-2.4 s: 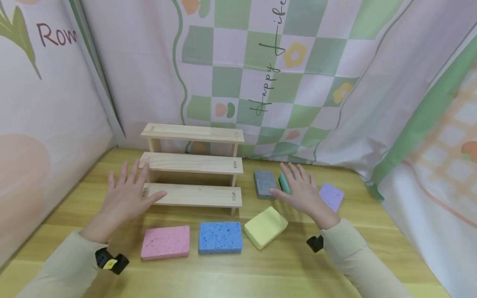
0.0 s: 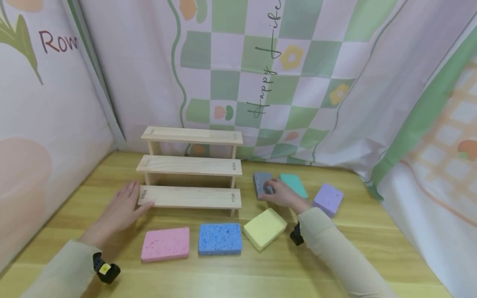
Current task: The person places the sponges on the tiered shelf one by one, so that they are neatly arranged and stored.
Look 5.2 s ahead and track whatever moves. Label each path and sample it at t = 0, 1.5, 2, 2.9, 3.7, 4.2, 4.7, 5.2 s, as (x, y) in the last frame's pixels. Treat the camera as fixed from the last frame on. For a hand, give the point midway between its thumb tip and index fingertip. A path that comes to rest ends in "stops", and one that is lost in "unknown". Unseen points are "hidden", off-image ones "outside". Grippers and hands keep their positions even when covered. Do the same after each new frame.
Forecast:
gray speckled sponge: (265, 185) (261, 185) (273, 170) (277, 150) (254, 132) (231, 127) (209, 127) (190, 132)
right hand: (272, 191) (277, 194) (290, 179) (297, 158) (275, 140) (252, 135) (231, 134) (211, 140)

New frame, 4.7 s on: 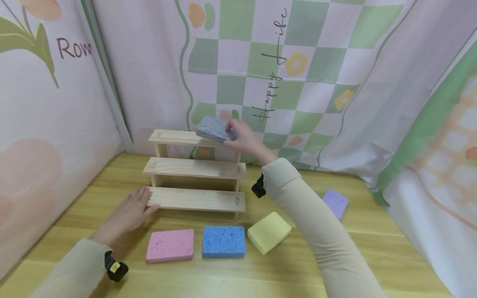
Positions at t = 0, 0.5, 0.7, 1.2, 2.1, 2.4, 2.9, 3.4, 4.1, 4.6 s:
gray speckled sponge: (215, 130) (197, 135) (193, 137) (188, 139) (183, 137) stops
right hand: (236, 137) (217, 143) (213, 145) (208, 145) (201, 141) (200, 138) (200, 136) (200, 136) (201, 136) (211, 136)

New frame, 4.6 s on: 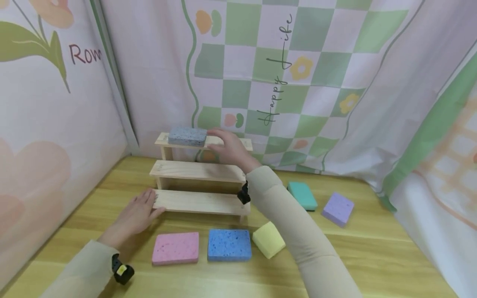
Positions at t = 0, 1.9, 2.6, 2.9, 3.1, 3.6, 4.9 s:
teal scouring sponge: (303, 195) (303, 195) (302, 196) (302, 196) (302, 196) (301, 195) (292, 170)
right hand: (217, 139) (298, 180) (306, 196) (307, 197) (308, 197) (309, 197) (306, 172)

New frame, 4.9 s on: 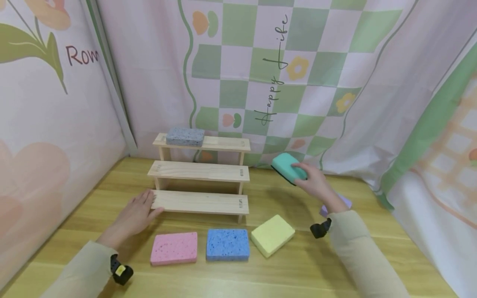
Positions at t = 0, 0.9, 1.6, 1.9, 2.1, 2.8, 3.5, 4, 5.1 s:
teal scouring sponge: (289, 169) (271, 154) (254, 149) (247, 147) (243, 146) (231, 143) (225, 139) stops
right hand: (304, 171) (287, 158) (269, 152) (261, 150) (258, 149) (248, 144) (243, 142) (241, 140) (244, 136)

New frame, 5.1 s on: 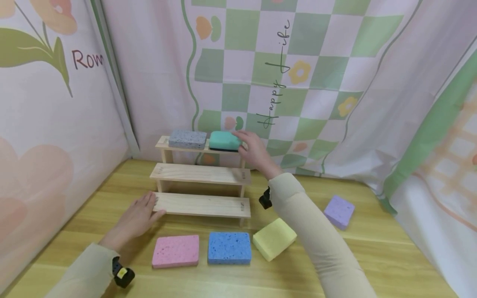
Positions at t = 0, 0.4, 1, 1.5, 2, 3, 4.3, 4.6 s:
purple sponge: (339, 212) (339, 212) (339, 212) (339, 212) (339, 212) (339, 213) (334, 209) (330, 208)
right hand: (246, 139) (259, 141) (288, 151) (314, 165) (337, 178) (342, 206) (341, 212) (337, 212)

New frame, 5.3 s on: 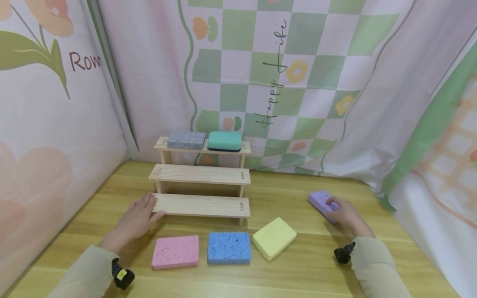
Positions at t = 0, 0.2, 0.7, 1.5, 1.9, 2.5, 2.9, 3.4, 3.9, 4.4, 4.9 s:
purple sponge: (325, 206) (322, 205) (314, 192) (295, 178) (284, 176) (268, 174) (253, 172) (233, 172) (214, 173) (196, 174) (186, 172)
right hand: (337, 209) (336, 208) (326, 196) (311, 185) (300, 185) (284, 182) (270, 182) (250, 181) (231, 181) (212, 182) (202, 178)

